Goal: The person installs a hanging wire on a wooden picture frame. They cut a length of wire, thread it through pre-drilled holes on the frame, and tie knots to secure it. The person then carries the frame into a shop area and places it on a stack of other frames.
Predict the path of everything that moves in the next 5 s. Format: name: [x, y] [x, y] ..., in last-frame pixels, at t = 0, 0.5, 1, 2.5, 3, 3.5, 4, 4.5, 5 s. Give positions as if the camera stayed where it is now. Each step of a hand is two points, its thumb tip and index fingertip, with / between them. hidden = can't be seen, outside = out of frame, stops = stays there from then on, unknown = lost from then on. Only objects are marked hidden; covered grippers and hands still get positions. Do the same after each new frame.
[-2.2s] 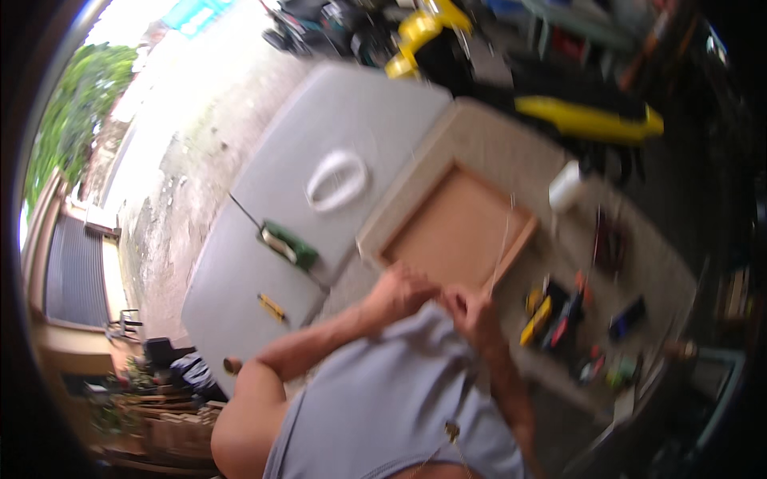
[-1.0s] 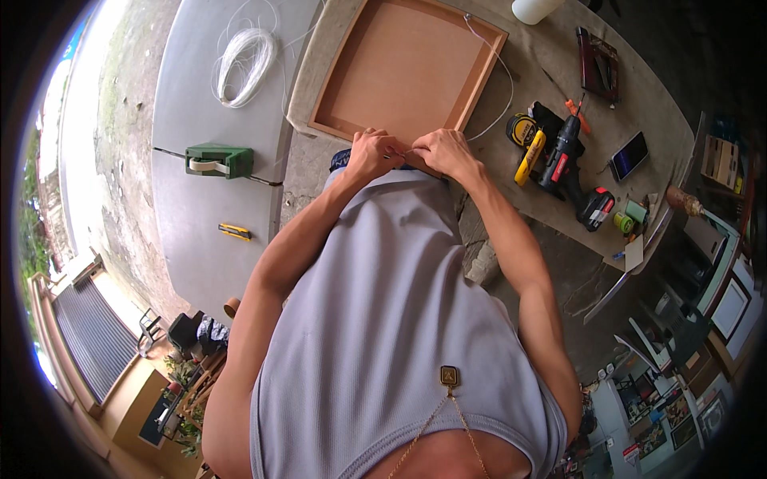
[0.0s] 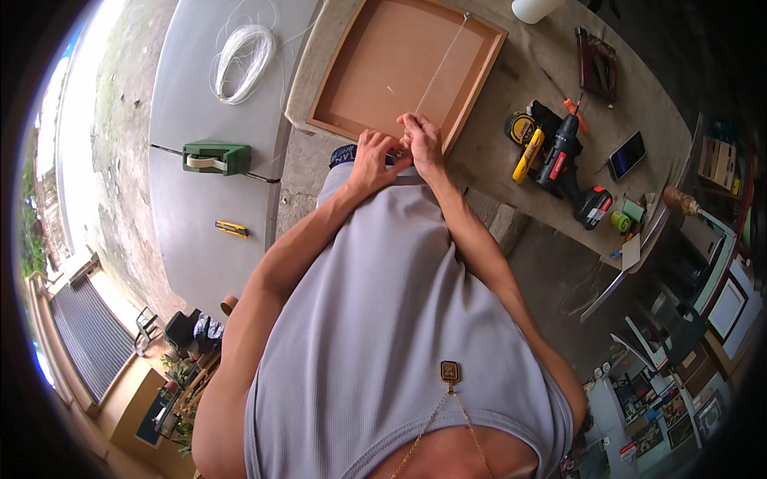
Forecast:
length of white hanging wire: [436, 74] [437, 78] [439, 82] [434, 86] [431, 89] [431, 93] stops
right hand: [410, 116]/[401, 123] [425, 109]/[416, 116] [434, 125]/[434, 127] [430, 158]/[425, 162] [438, 134]/[433, 138] [414, 157]/[417, 157] [414, 157]/[417, 158] [415, 158]/[416, 161] [415, 156]/[415, 150]

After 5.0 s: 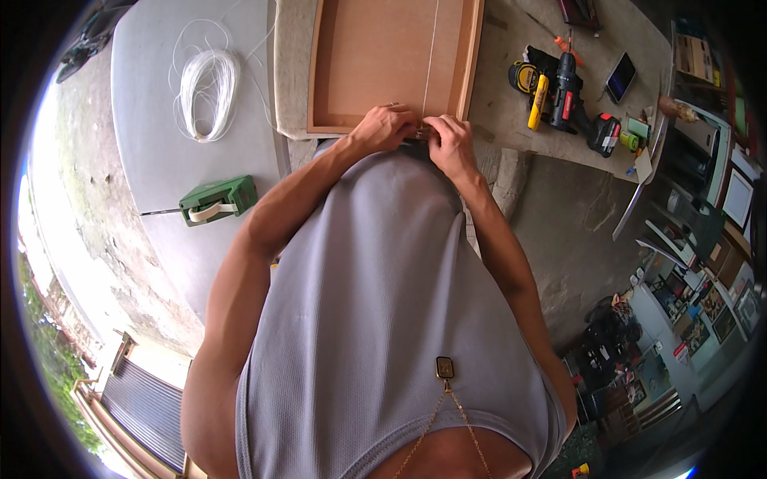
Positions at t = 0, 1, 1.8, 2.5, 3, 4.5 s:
length of white hanging wire: [429, 67] [429, 57] [426, 53] [429, 49] [427, 50] [432, 57]
right hand: [429, 132]/[428, 126] [420, 92]/[419, 97] [409, 93]/[415, 111] [410, 82]/[420, 97] [432, 98]/[432, 101] [441, 105]/[440, 109]

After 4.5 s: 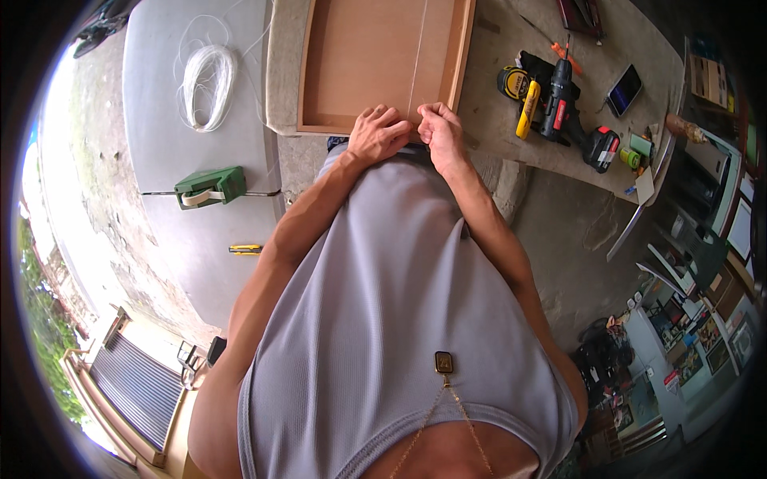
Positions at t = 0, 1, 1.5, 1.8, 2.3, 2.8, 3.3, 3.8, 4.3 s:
left hand: [404, 134]/[403, 132] [404, 121]/[409, 129] [408, 121]/[408, 130] [408, 115]/[407, 128] [408, 125]/[409, 133] [398, 128]/[399, 124] [393, 115]/[397, 112] [398, 128]/[403, 122] [396, 120]/[401, 122]
right hand: [423, 108]/[422, 112] [417, 112]/[415, 109] [424, 119]/[419, 110] [411, 125]/[409, 121] [417, 119]/[416, 116] [408, 126]/[408, 125] [407, 122]/[407, 116] stops

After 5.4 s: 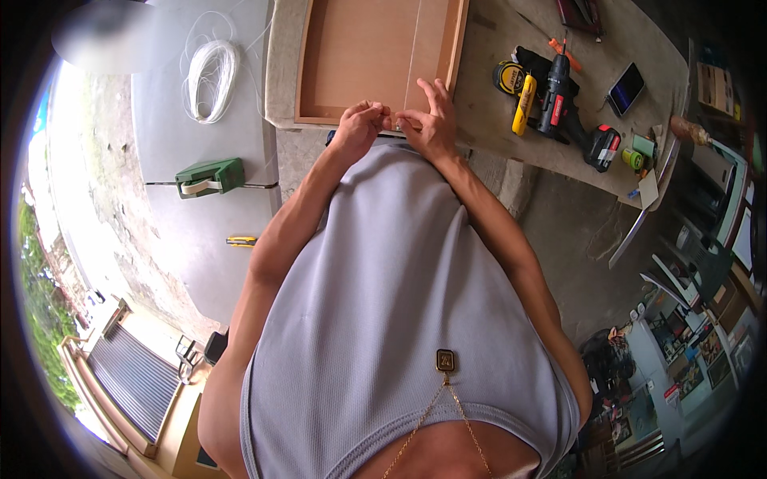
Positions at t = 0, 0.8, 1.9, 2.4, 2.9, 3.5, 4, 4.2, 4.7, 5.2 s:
length of white hanging wire: [411, 57] [411, 45] [421, 44] [414, 46] [411, 47] [416, 49] [416, 53] [419, 56] [418, 60] [415, 61]
left hand: [377, 104]/[382, 109] [399, 116]/[395, 117] [404, 112]/[403, 118] [380, 98]/[380, 107] [393, 99]/[396, 106] [404, 114]/[407, 110] [402, 112]/[406, 107] [401, 118]/[403, 118] [406, 115]/[404, 118] [408, 109]/[403, 110]
right hand: [403, 120]/[404, 116] [399, 115]/[404, 110] [401, 114]/[416, 109] [400, 120]/[407, 116] [399, 119]/[405, 118] [428, 110]/[421, 110] [429, 114]/[423, 114] [432, 114]/[428, 112] [421, 117]/[426, 117] [409, 124]/[414, 124]

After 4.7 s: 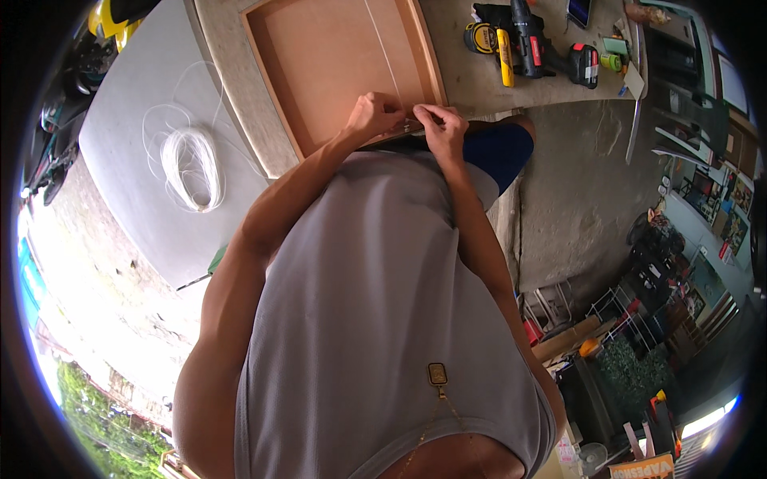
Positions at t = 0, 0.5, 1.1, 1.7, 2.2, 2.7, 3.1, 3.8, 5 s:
left hand: [402, 114]/[400, 117] [401, 107]/[396, 109] [398, 108]/[396, 109] [400, 111]/[399, 106] [409, 81]/[410, 83] [402, 105]/[402, 110] [404, 104]/[399, 106] [399, 98]/[393, 101] [399, 78]/[397, 82]
right hand: [418, 110]/[422, 108] [408, 120]/[413, 119] [402, 115]/[408, 116] [408, 109]/[409, 109] [413, 103]/[409, 101] [422, 101]/[417, 100] [416, 103]/[414, 101] [401, 113]/[409, 114] [403, 96]/[403, 92]

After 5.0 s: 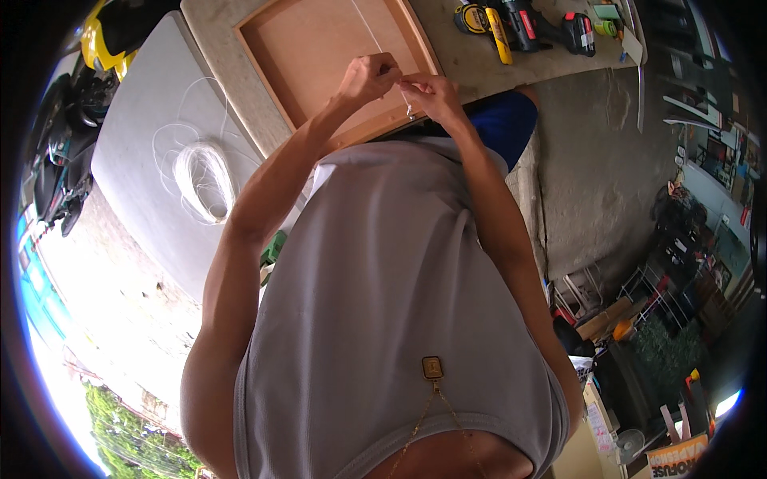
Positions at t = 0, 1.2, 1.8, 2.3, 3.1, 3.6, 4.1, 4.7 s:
left hand: [394, 69]/[393, 73] [402, 88]/[397, 91] [398, 83]/[392, 87] [395, 85]/[393, 91] [396, 73]/[396, 76] [397, 87]/[398, 90] stops
right hand: [403, 86]/[403, 83] [413, 92]/[416, 91] [403, 98]/[410, 102] [398, 90]/[404, 91] [403, 86]/[400, 82] [410, 83]/[408, 81] [411, 83]/[409, 81] [408, 89]/[410, 90]

